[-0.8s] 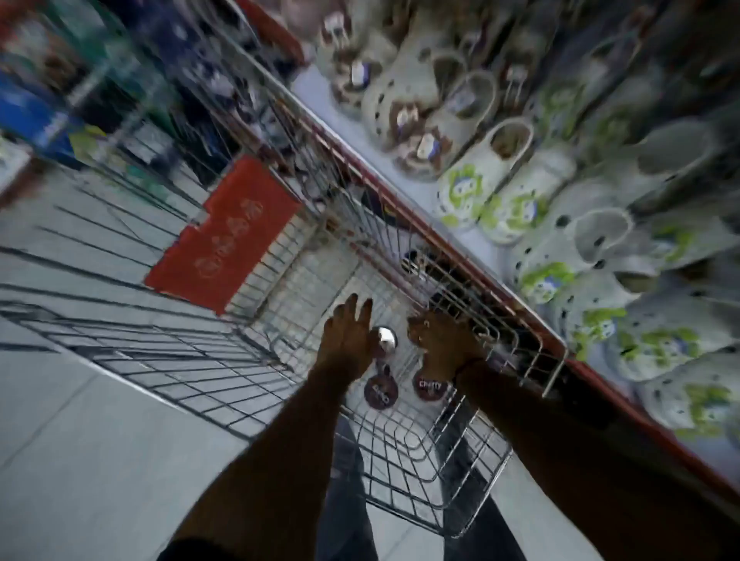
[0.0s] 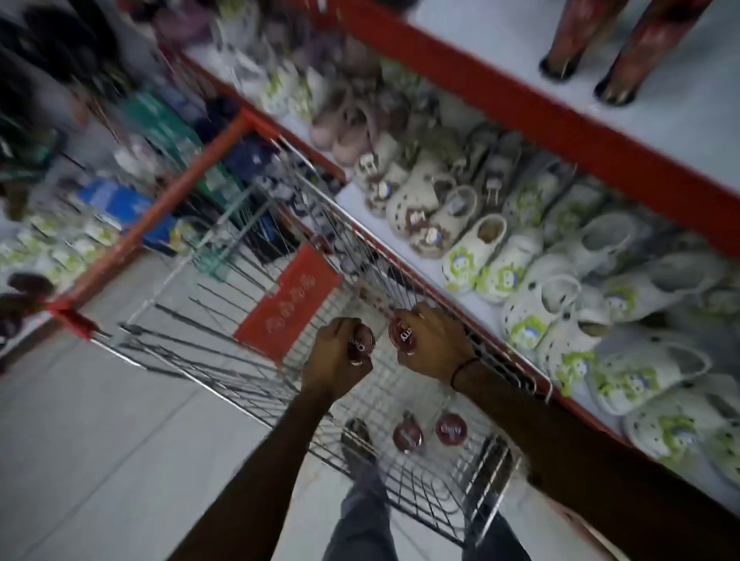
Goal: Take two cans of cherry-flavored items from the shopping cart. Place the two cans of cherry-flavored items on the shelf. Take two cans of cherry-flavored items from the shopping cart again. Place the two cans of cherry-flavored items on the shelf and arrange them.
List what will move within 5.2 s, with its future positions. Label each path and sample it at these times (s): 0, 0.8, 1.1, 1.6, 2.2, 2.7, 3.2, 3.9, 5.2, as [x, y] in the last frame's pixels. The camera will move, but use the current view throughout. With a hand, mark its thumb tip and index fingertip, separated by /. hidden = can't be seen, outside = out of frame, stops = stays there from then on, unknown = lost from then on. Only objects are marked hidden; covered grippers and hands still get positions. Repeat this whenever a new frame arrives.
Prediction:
round dark red Cherry tin: [361, 342] outside outside outside outside stops
round dark red Cherry tin: [402, 334] outside outside outside outside stops
round dark red Cherry tin: [408, 436] [408, 436] [408, 436] [408, 436] [408, 436] [411, 408] [381, 350] outside outside
round dark red Cherry tin: [451, 429] [451, 429] [451, 429] [451, 429] [451, 429] [444, 395] [432, 342] outside outside
left hand: [366, 364]/[360, 326] outside outside outside [422, 341]/[418, 322] [418, 448]/[413, 412] [390, 372]/[380, 341] outside outside
right hand: [401, 353]/[398, 316] outside outside outside [446, 343]/[446, 338] [446, 422]/[437, 408] [422, 370]/[432, 319] outside outside

